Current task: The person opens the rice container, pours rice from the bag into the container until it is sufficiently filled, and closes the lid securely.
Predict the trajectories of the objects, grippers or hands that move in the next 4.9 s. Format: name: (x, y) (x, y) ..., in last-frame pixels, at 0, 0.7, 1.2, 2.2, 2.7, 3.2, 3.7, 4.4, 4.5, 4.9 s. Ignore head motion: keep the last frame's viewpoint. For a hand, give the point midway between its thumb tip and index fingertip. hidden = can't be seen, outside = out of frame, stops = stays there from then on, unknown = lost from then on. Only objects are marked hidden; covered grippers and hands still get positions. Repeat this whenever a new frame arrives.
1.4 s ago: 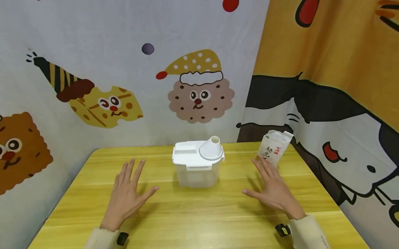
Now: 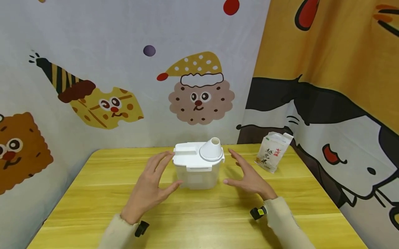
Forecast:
left hand: (179, 169) (194, 170) (202, 170) stops
right hand: (228, 165) (219, 162) (215, 162) stops

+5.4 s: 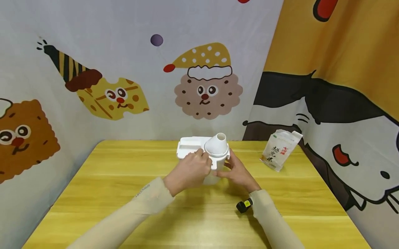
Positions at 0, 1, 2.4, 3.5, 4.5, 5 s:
left hand: (205, 166) (204, 162) (187, 145) (190, 153) (187, 152) (185, 151)

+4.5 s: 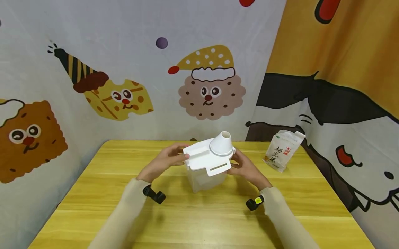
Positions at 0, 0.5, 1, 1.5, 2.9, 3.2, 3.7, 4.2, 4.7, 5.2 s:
left hand: (190, 151) (189, 150) (189, 152) (192, 157) (195, 161) (198, 162) (206, 174) (207, 178) (207, 176) (206, 174)

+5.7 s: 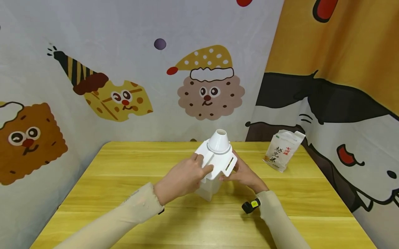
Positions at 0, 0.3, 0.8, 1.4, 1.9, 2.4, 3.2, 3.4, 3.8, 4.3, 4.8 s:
left hand: (204, 173) (204, 171) (207, 176) (209, 180) (205, 164) (200, 152) (199, 156) (200, 158) (199, 159) (198, 151) (200, 150)
right hand: (222, 162) (222, 162) (223, 162) (223, 162) (224, 162) (223, 165) (221, 164) (221, 165) (223, 165) (226, 165) (223, 174)

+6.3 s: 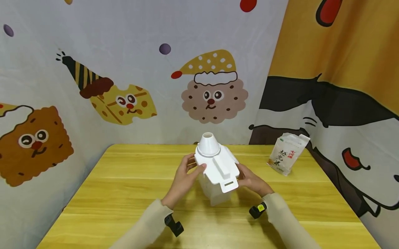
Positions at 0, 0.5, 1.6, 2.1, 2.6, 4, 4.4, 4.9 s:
left hand: (202, 159) (201, 159) (207, 172) (208, 172) (209, 169) (208, 169) (209, 168) (210, 173)
right hand: (228, 173) (233, 170) (222, 179) stops

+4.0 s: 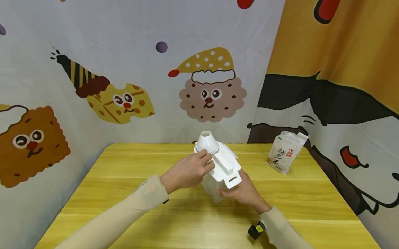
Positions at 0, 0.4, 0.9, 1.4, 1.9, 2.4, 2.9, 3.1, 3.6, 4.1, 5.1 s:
left hand: (206, 169) (207, 168) (208, 173) (200, 150) (197, 147) (197, 150) (195, 155) (195, 158) (194, 158) (196, 153) (196, 158)
right hand: (220, 178) (222, 179) (222, 179) (223, 178) (222, 178) (222, 179) (224, 179) (226, 178) (228, 178) (230, 173) (232, 170)

